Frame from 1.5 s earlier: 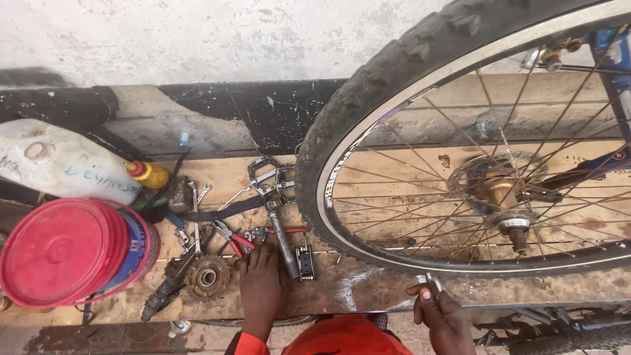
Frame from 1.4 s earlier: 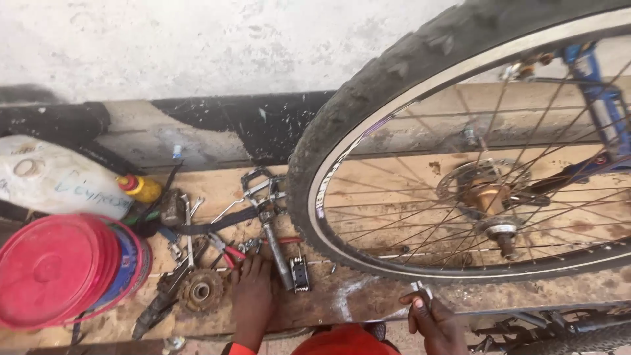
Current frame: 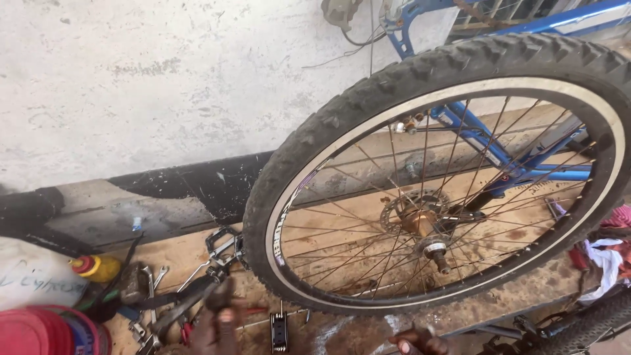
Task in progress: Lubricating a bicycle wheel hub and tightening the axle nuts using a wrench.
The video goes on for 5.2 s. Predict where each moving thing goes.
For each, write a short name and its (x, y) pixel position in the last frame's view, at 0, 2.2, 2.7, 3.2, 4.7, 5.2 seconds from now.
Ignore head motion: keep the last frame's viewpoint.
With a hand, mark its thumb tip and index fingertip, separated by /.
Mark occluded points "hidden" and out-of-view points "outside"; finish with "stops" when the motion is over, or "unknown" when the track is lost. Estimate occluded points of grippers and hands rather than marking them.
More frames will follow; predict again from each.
bicycle wheel with knobby tire: (424, 212) hidden outside (508, 271) (468, 201) (468, 201)
silver open-ended wrench: hidden hidden hidden hidden (420, 309) (399, 306)
left hand: (231, 309)/(249, 303) outside (596, 340)/(515, 216) (518, 288)/(438, 226) (307, 344)/(310, 337) outside

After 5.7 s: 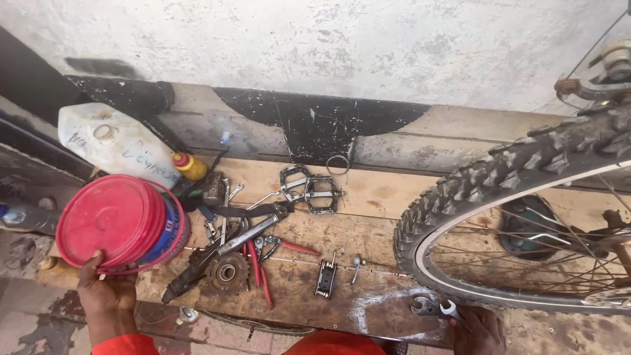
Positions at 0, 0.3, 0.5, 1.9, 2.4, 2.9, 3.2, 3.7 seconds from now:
small bucket with red lid: (118, 223) (110, 222) (107, 221) (334, 204) stops
yellow oil bottle with red cap: (189, 166) (189, 166) (189, 166) (189, 166) (189, 166) (191, 158) (219, 188) (426, 337)
silver open-ended wrench: (452, 312) (449, 312) (453, 309) (436, 298) (450, 311) stops
dark flat cone wrench: (427, 308) (425, 309) (428, 305) (415, 300) (439, 301) stops
left hand: (104, 253)/(100, 249) (97, 248)/(90, 244) (82, 265)/(59, 236) (273, 207)/(290, 213) (195, 178)/(168, 181) (189, 152)/(165, 161) (226, 189)/(204, 194) (437, 340)/(421, 315)
right hand: (454, 316)/(458, 305) (454, 317)/(456, 305) (454, 316)/(458, 305) (438, 310)/(442, 292) unknown

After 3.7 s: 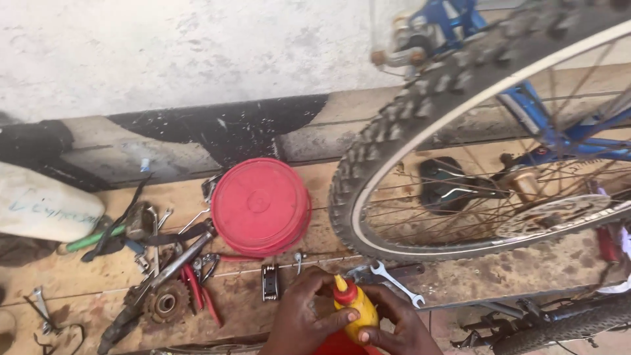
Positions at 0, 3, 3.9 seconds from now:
yellow oil bottle with red cap: (356, 308) hidden (584, 209)
thin metal axle skewer rod: (328, 256) (491, 271) (532, 231)
left hand: (358, 308)/(345, 290) (455, 307)/(440, 295) (549, 231)/(521, 227)

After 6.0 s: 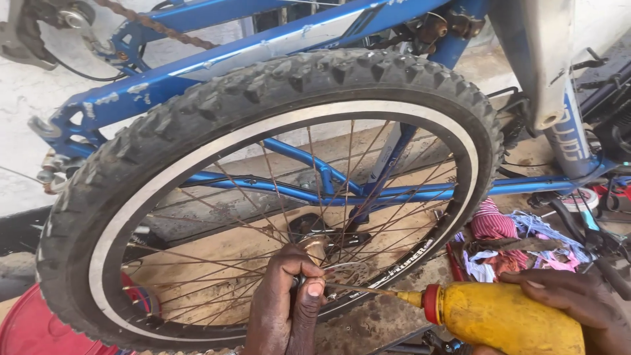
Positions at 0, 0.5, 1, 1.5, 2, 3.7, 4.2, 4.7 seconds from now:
yellow oil bottle with red cap: (503, 318) (522, 330) (534, 340) (517, 340) (513, 339) (545, 327) (489, 327) (424, 328)
thin metal axle skewer rod: (360, 289) (372, 288) (379, 287) (387, 296) (387, 293) (397, 295) (370, 310) (306, 337)
left hand: (314, 278)/(318, 274) (326, 274)/(329, 272) (333, 271)/(337, 268) (347, 282)/(352, 277) (351, 282)/(355, 277) (352, 293)/(360, 287) (318, 310)/(328, 296) (260, 349)/(273, 329)
right hand: (529, 302)/(514, 277) outside/(543, 291) (554, 352)/(559, 301) (544, 321)/(531, 295) (528, 350)/(533, 300) outside/(570, 291) unknown

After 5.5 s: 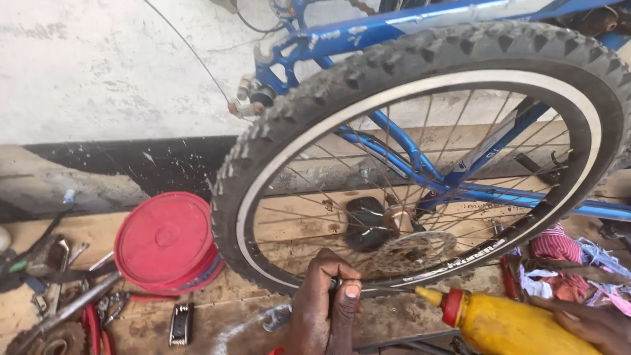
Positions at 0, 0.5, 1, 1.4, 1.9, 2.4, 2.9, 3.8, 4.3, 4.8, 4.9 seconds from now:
yellow oil bottle with red cap: (518, 325) outside (269, 326) (202, 305) stops
thin metal axle skewer rod: (392, 288) (327, 317) (238, 299) (237, 302) (240, 310) (253, 336) (252, 336) (267, 346) (278, 326) (279, 342) (273, 346)
left hand: (352, 281)/(356, 277) (274, 309)/(274, 299) (178, 283)/(189, 286) (172, 283)/(188, 286) (185, 285)/(205, 286) (213, 302)/(230, 306) (218, 307)/(236, 312) (249, 336)/(263, 335) (239, 317)/(253, 318) (249, 319)/(268, 321) (260, 331)/(281, 330)
right hand: (583, 301)/(556, 287) outside/(454, 346) (256, 328)/(280, 308) (199, 309)/(210, 307) (301, 348)/(303, 331) outside/(282, 351) outside/(277, 354) (250, 344)/(266, 336) (299, 347)/(307, 346) (279, 351)/(285, 349) (258, 352)/(272, 347)

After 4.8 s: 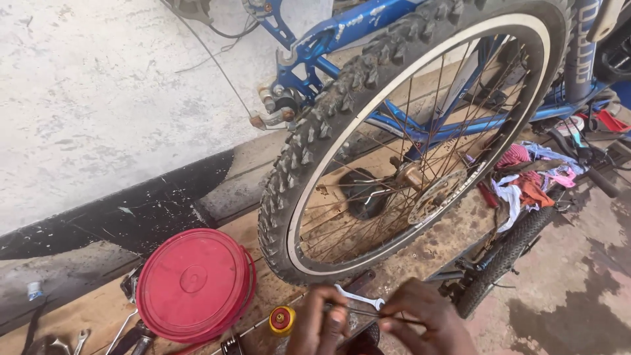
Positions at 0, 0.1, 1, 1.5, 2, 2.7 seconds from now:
thin metal axle skewer rod: (370, 315) (368, 319) (354, 302) (357, 304) (364, 309) (381, 302)
left hand: (338, 307)/(346, 303) (353, 312)/(360, 306) (302, 297)/(314, 293) (304, 299)/(317, 295) (313, 301)/(326, 298) (333, 291)/(343, 292)
right hand: (375, 321)/(376, 317) (364, 329)/(366, 321) (402, 310)/(400, 298) (414, 298)/(402, 318) (418, 307)/(409, 329) (436, 300)/(421, 320)

